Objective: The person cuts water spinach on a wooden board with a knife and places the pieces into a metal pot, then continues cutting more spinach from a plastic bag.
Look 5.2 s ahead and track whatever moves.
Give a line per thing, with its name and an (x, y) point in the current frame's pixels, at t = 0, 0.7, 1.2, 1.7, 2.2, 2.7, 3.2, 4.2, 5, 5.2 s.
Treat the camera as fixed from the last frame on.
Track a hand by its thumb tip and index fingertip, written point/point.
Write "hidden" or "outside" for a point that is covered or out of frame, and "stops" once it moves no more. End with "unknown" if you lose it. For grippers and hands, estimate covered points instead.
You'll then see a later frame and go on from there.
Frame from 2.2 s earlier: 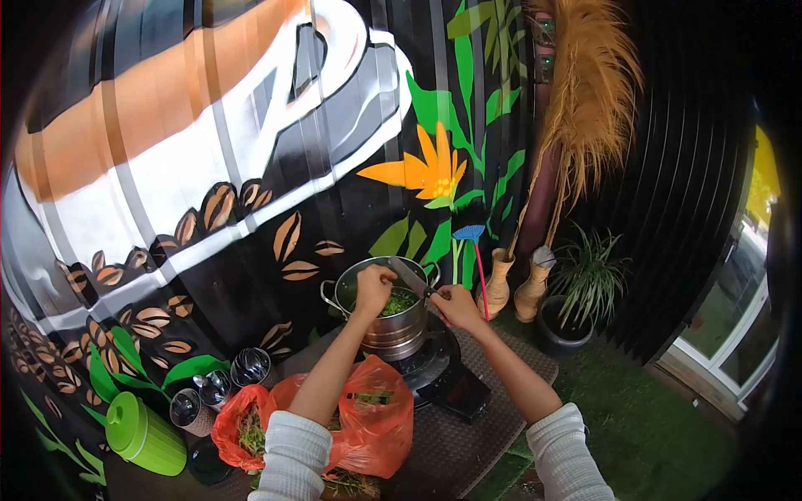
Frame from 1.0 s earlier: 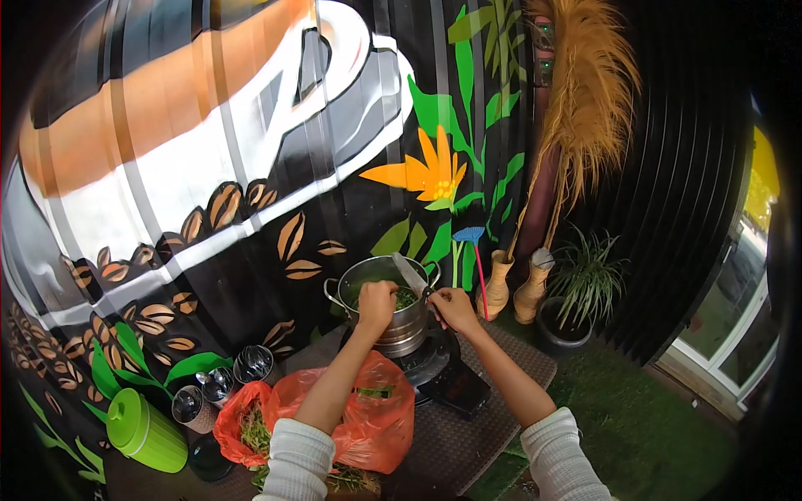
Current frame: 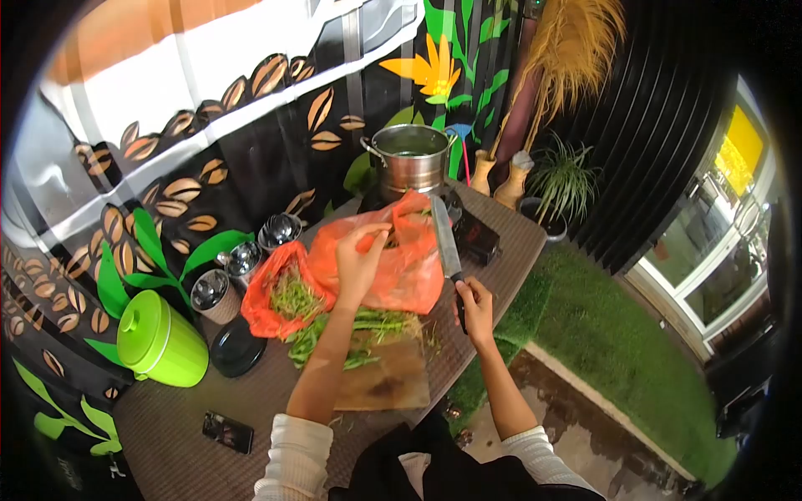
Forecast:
kitchen knife with black handle: (451, 261) (414, 378) (410, 396) (407, 408) (409, 404) (406, 403) (404, 402) (396, 396) (394, 386) (391, 393)
water spinach stem: hidden (361, 382) (361, 382) (363, 399) (377, 404) (370, 396) (374, 401) stops
left hand: (386, 231)/(387, 226) (350, 366)/(351, 358) (357, 359)/(355, 353) (367, 396)/(369, 386) (388, 396)/(384, 391) (375, 385)/(373, 382) (381, 393)/(383, 389) stops
right hand: (459, 279)/(456, 291) (426, 396)/(423, 408) (420, 414)/(420, 422) (416, 426)/(415, 435) (416, 423)/(416, 426) (411, 420)/(416, 420) (409, 417)/(418, 414) (395, 417)/(408, 414) (391, 409)/(404, 405) (388, 412)/(401, 411)

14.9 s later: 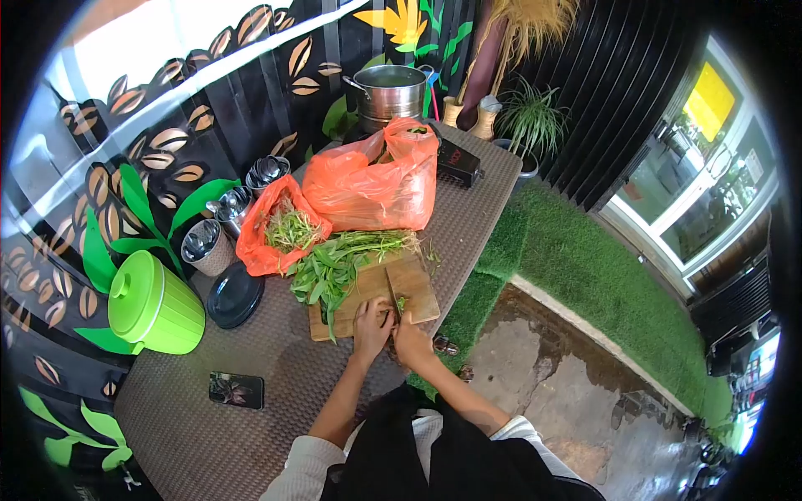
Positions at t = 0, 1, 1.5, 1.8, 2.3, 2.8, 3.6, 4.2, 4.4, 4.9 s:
water spinach stem: hidden hidden (354, 275) (373, 301) (380, 310) (379, 312) (382, 309) (378, 310) (378, 310) (387, 310)
left hand: (391, 308)/(384, 297) (369, 299)/(370, 292) (361, 281)/(362, 279) (387, 296)/(385, 293) (387, 303)/(385, 300) (387, 304)/(385, 300) (387, 305)/(386, 295) (384, 306)/(381, 299) (384, 306)/(381, 300) (387, 308)/(387, 299)

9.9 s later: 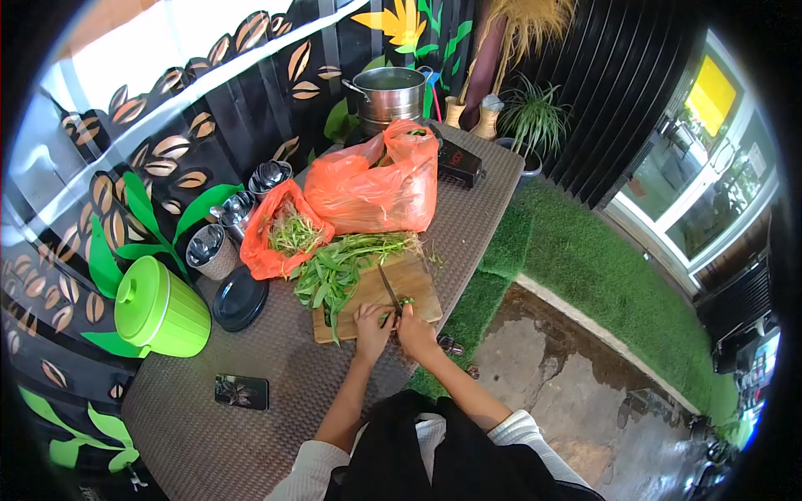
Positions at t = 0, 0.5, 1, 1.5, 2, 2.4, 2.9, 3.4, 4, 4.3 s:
left hand: (393, 313)/(390, 306) (392, 312)/(386, 301) (391, 313)/(387, 305) (387, 315)/(385, 308) (385, 314)/(381, 301) (380, 309)/(374, 301) (379, 313)/(378, 305) (379, 313)/(368, 297) (382, 309)/(374, 298) (383, 312)/(378, 307)
right hand: (399, 316)/(410, 312) (402, 323)/(408, 317) (396, 320)/(407, 315) (396, 314)/(407, 308) (395, 319)/(406, 311) (394, 319)/(405, 314) (390, 321)/(401, 317) (387, 330)/(397, 322) (392, 326)/(405, 319) (390, 318)/(401, 312)

